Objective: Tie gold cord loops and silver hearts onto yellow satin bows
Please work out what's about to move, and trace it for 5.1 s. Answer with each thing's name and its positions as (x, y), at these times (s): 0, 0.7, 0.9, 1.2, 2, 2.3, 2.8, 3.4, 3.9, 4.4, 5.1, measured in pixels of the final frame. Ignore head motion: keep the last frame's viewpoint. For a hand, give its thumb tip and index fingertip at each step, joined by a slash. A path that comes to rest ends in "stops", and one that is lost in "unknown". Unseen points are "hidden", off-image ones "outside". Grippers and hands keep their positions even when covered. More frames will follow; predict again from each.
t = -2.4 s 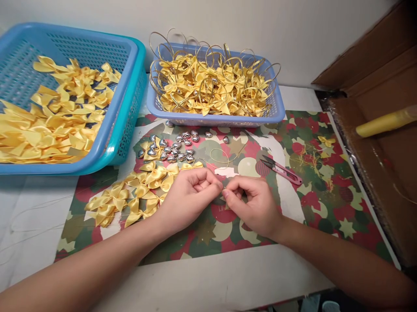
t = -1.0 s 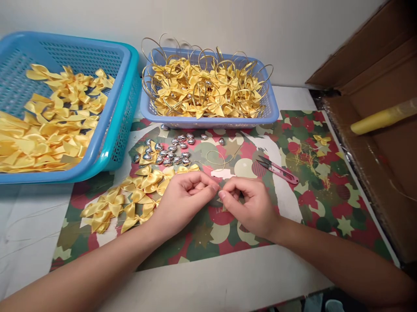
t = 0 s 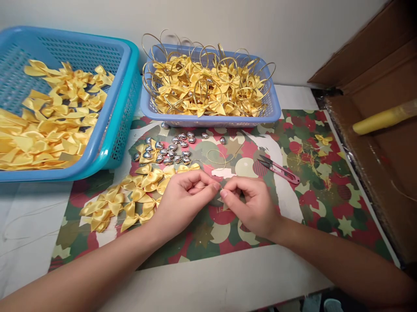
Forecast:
thin gold thread: (220, 191) (221, 191) (221, 191) (220, 191) (221, 191) (223, 183) (222, 190) stops
left hand: (220, 186)/(218, 194) (220, 187)/(217, 196) (221, 188)/(218, 198) (220, 189)/(218, 197) (220, 187)/(220, 196) (223, 185)/(220, 196) (224, 190)/(218, 203) (219, 184)/(213, 197) stops
right hand: (224, 191)/(232, 206) (223, 192)/(234, 207) (223, 193)/(234, 208) (224, 193)/(235, 208) (223, 193)/(233, 206) (225, 183)/(224, 189) (224, 187)/(225, 194) (227, 185)/(231, 199) (225, 187)/(234, 203) (225, 185)/(231, 205) (223, 187)/(235, 202)

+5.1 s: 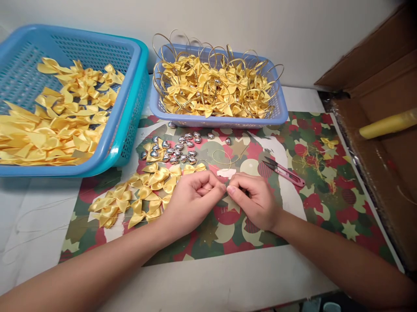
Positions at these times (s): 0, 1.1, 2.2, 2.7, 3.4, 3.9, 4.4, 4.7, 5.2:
left hand: (226, 186)/(219, 198) (228, 184)/(217, 197) (228, 185)/(217, 197) (230, 183)/(223, 196) (230, 192)/(224, 204) (232, 191)/(224, 196) (235, 192)/(223, 199) (233, 188)/(223, 196) (224, 183)/(218, 194)
right hand: (229, 187)/(240, 202) (229, 187)/(241, 202) (229, 187)/(240, 202) (230, 186)/(240, 202) (227, 192)/(225, 193) (231, 190)/(234, 197) (232, 186)/(234, 195) (232, 184)/(232, 193) (231, 183)/(232, 198)

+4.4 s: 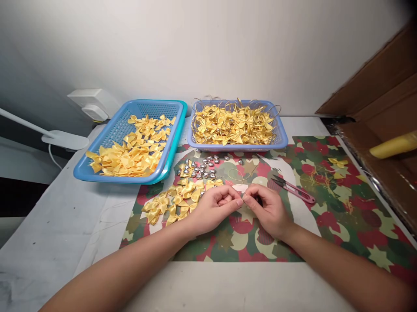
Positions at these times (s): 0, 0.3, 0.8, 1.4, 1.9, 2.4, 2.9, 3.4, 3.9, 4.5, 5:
left hand: (246, 200)/(237, 207) (244, 196)/(237, 204) (237, 193)/(233, 203) stops
right hand: (244, 196)/(246, 204) (244, 194)/(244, 202) (243, 193)/(244, 206) (245, 197)/(248, 208) (243, 196)/(239, 208) (242, 198)/(241, 208) (241, 199)/(242, 209) (242, 197)/(243, 210) (243, 196)/(240, 206) stops

